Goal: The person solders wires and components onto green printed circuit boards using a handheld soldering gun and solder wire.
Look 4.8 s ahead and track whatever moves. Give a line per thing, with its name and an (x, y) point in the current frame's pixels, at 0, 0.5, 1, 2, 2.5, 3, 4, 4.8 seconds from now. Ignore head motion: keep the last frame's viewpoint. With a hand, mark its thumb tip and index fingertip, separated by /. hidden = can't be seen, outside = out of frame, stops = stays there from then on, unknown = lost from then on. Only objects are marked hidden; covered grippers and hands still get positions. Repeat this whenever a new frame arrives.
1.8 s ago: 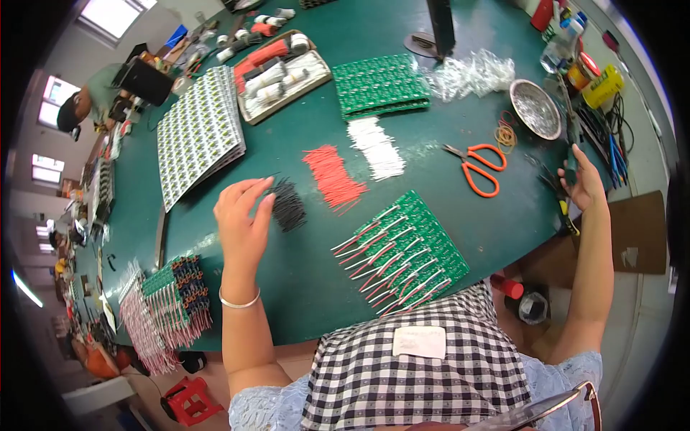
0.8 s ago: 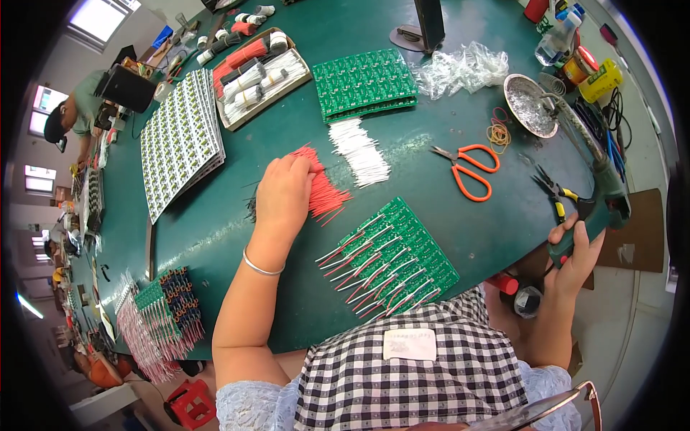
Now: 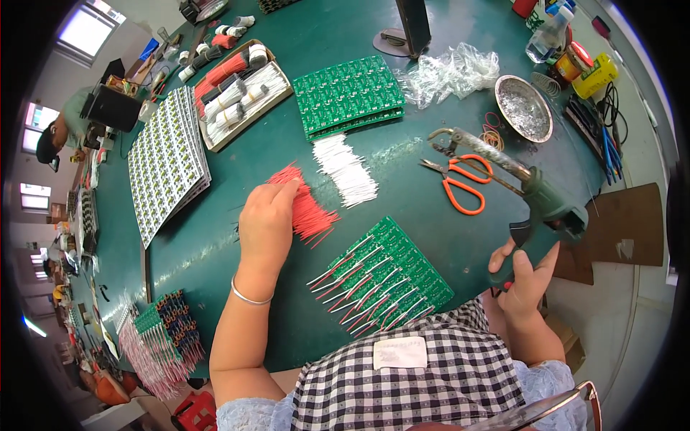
green soldering gun: (542, 194) (535, 196) (484, 257) (474, 238) (512, 268) (490, 290) (474, 287) (635, 210)
small bunch of red wires: (295, 183) (291, 188) (417, 292) (420, 284) (362, 253) (369, 248) stops
left hand: (288, 197)/(295, 185) (287, 196)/(290, 184) (414, 295)/(424, 294) (415, 287)/(422, 287) (353, 257)/(364, 245) (365, 256)/(366, 252) stops
right hand: (515, 253)/(533, 221) (510, 260)/(528, 225) (474, 306)/(454, 253) (467, 285)/(456, 243) (501, 304)/(486, 275) (473, 316)/(471, 296) (465, 308)/(461, 299) (619, 234)/(617, 212)

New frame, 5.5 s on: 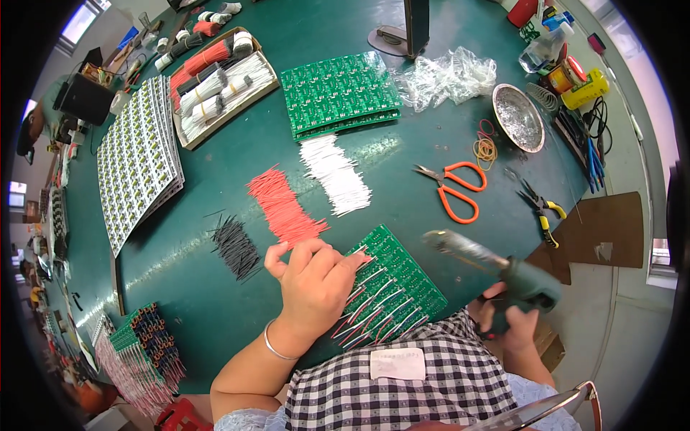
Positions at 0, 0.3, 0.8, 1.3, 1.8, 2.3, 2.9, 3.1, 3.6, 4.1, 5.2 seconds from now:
green soldering gun: (520, 278) (475, 295) (473, 291) (472, 292) (485, 283) (486, 284) (481, 300) (477, 301) (471, 300) (479, 297) (489, 290)
small bunch of red wires: (360, 259) (360, 259) (361, 259) (361, 259) (360, 258) (357, 258) (367, 271) (368, 271) (368, 270) (368, 269) (350, 281)
left hand: (350, 262)/(357, 261) (348, 263)/(356, 261) (350, 265)/(358, 262) (351, 264)/(358, 261) (351, 262)/(359, 260) (348, 263)/(358, 260) (358, 275)/(364, 276) (361, 272)/(365, 274) (366, 272)/(364, 273) (361, 270)/(363, 274) (345, 285)/(347, 282)
right hand: (506, 312)/(496, 282) (461, 324)/(458, 308) (460, 320)/(458, 302) (460, 321)/(457, 302) (469, 310)/(463, 287) (472, 311)/(471, 281) (466, 322)/(462, 305) (464, 325)/(459, 309) (462, 325)/(457, 308) (464, 322)/(462, 307) (478, 316)/(467, 290)

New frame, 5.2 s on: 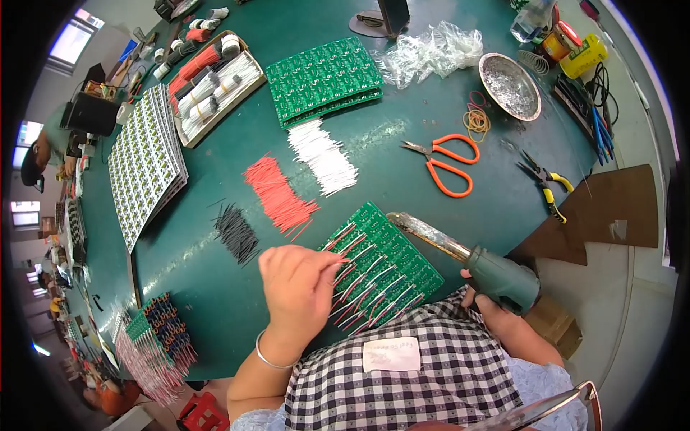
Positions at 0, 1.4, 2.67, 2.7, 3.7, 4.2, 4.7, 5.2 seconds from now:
green soldering gun: (488, 268) (475, 290) (474, 287) (474, 287) (510, 267) (499, 281) (486, 288) (482, 288)
small bunch of red wires: (341, 260) (368, 255) (369, 256) (369, 256) (342, 265) (379, 266) stops
left hand: (337, 264)/(337, 261) (365, 257)/(365, 263) (364, 263)/(370, 262) (364, 262)/(369, 262) (332, 271)/(339, 267) (371, 273)/(377, 273) stops
right hand: (477, 295)/(466, 268) (468, 311)/(463, 296) (465, 314)/(461, 297) (465, 314)/(460, 297) (490, 301)/(489, 270) (484, 307)/(481, 294) (476, 314)/(473, 296) (473, 313)/(472, 292)

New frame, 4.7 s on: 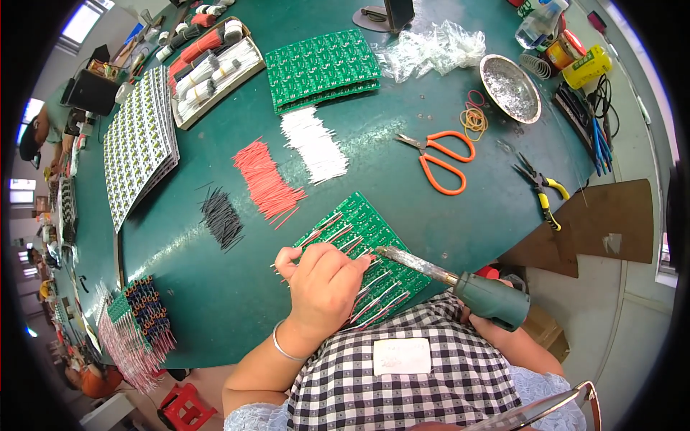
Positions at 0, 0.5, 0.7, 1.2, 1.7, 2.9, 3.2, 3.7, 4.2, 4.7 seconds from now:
green soldering gun: (475, 291) (471, 291) (486, 285) (488, 285) (489, 292) (482, 301) (491, 296) (501, 297) (490, 306) (481, 311)
small bunch of red wires: (365, 259) (366, 259) (366, 259) (358, 260) (371, 270) (373, 268) (372, 268) (339, 275) (383, 279) (382, 279)
left hand: (357, 265)/(364, 265) (358, 265)/(365, 265) (358, 265)/(364, 265) (349, 266)/(353, 264) (362, 275)/(367, 272) (362, 275)/(373, 273) (361, 274)/(372, 272) (330, 283)/(336, 279) (371, 288)/(382, 283) (370, 288)/(382, 282)
right hand: (464, 317)/(462, 299) (461, 316)/(461, 295) (466, 312)/(465, 297) (469, 311)/(466, 297) (471, 314)/(468, 296) (467, 327)/(466, 306) (474, 317)/(471, 307) (481, 315)/(479, 302) (475, 326)/(474, 316) (471, 329)/(472, 313)

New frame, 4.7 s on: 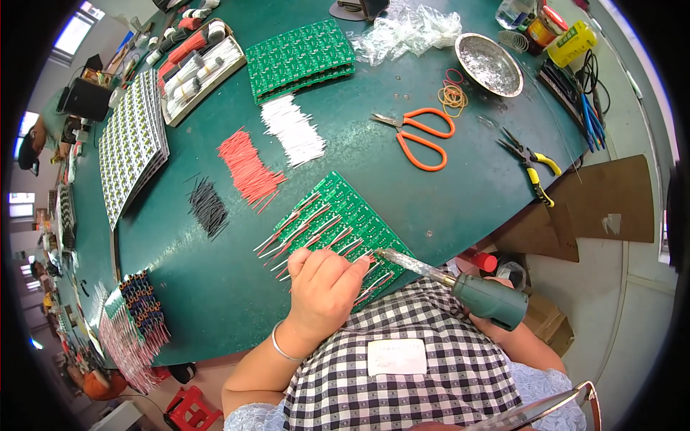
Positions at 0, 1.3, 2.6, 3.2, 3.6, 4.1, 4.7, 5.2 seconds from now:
green soldering gun: (474, 293) (491, 290) (484, 299) (477, 303) (475, 303) (485, 301) (489, 288) (515, 169)
small bunch of red wires: (365, 261) (363, 272) (372, 269) (374, 271) (374, 271) (374, 271) (349, 280) (231, 184)
left hand: (355, 271)/(365, 263) (352, 280)/(360, 272) (364, 278)/(372, 274) (364, 281)/(374, 274) (365, 281)/(375, 273) (366, 280)/(375, 274) (336, 286)/(341, 283) (232, 194)/(229, 191)
right hand: (465, 313)/(464, 295) (476, 311)/(473, 291) (469, 326)/(475, 296) (466, 319)/(462, 302) (468, 322)/(462, 304) (470, 316)/(469, 303) (472, 307)/(469, 288) (507, 197)/(495, 173)

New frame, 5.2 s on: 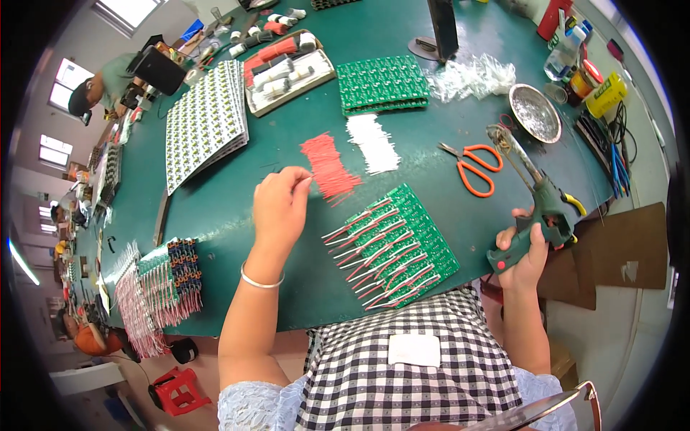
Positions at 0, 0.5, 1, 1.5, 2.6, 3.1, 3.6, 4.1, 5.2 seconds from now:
green soldering gun: (547, 203) (545, 203) (526, 221) (499, 211) (515, 192) (513, 191) (516, 195) (540, 197) (538, 184)
green circuit board with red and white wires: (399, 245) (399, 245) (402, 251) (392, 253) (155, 275) (163, 271) (155, 276) stops
bare green circuit board: (382, 82) (382, 82) (382, 82) (382, 82) (382, 82) (382, 82) (382, 82) (382, 82) (410, 242)
left hand: (309, 186)/(307, 182) (341, 180)/(338, 169) (374, 205)/(370, 199) (366, 211)/(369, 210) (133, 275)/(134, 274) (178, 252)/(166, 228) (181, 225)/(169, 205) (383, 119)/(393, 60) (370, 262)/(407, 235)
right hand: (538, 226)/(531, 205) (533, 230)/(528, 205) (520, 242)/(508, 222) (500, 235)/(484, 217) (513, 214)/(498, 194) (513, 213)/(495, 195) (517, 218)/(503, 197) (532, 221)/(525, 200) (530, 201)/(521, 187)

